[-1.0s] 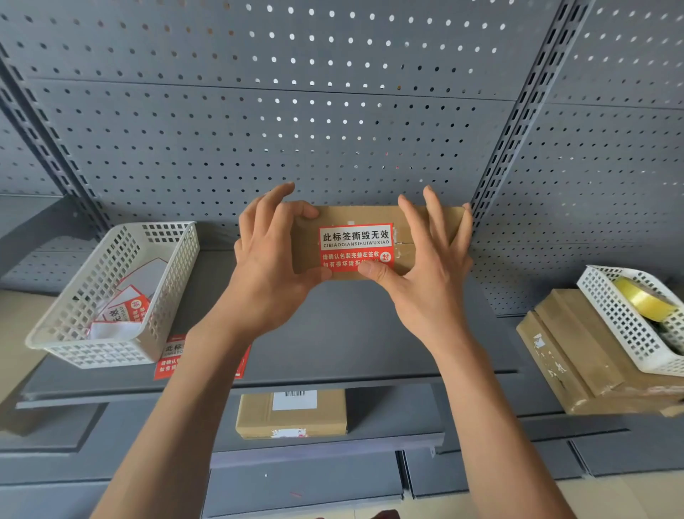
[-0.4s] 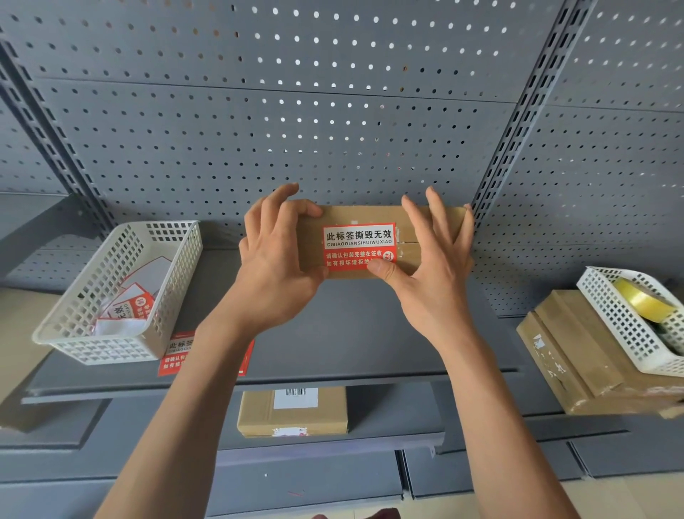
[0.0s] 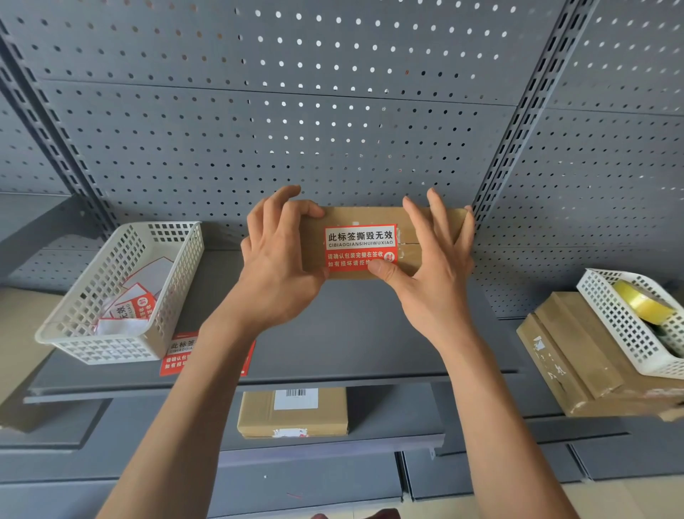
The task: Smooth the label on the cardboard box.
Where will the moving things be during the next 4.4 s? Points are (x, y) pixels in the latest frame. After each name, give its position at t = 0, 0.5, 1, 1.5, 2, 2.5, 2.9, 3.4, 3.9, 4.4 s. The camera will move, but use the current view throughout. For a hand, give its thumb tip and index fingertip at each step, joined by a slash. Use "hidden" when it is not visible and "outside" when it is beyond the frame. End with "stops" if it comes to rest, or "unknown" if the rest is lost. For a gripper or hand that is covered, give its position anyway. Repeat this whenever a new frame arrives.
left hand: (325, 270)/(319, 212) (345, 218)/(313, 222) (330, 218)/(311, 219) (334, 257)/(321, 222) (326, 279)/(321, 222) (372, 274)/(320, 223) (350, 273)/(320, 221) (335, 257)/(322, 222) (349, 235)/(310, 226) (321, 235)/(308, 229)
right hand: (369, 257)/(407, 200) (370, 218)/(403, 204) (404, 210)/(404, 202) (395, 238)/(407, 202) (393, 270)/(399, 208) (357, 263)/(397, 203) (377, 261)/(400, 205) (396, 249)/(402, 210) (369, 227)/(400, 214) (410, 234)/(402, 212)

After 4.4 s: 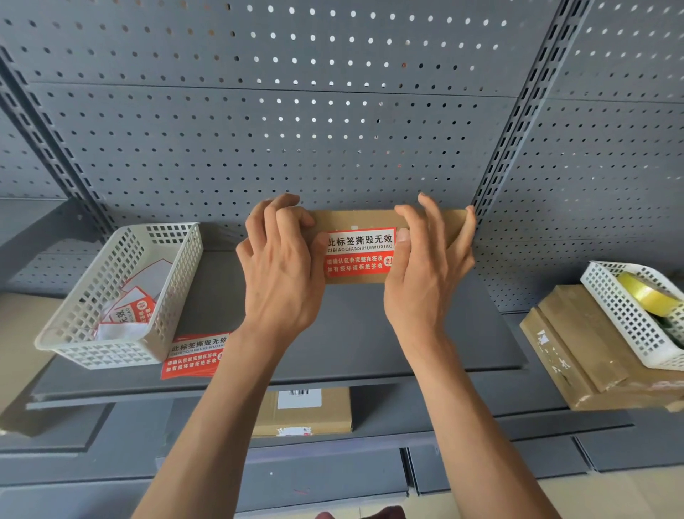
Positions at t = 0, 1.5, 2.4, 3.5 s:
flat cardboard box with red and white label: (381, 246) (380, 246) (380, 248) (352, 289)
left hand: (320, 235)/(306, 228) (336, 264)/(310, 226) (340, 274)/(312, 222) (316, 374)/(312, 329)
right hand: (410, 231)/(401, 209) (392, 266)/(399, 201) (391, 263)/(401, 204) (420, 357)/(398, 309)

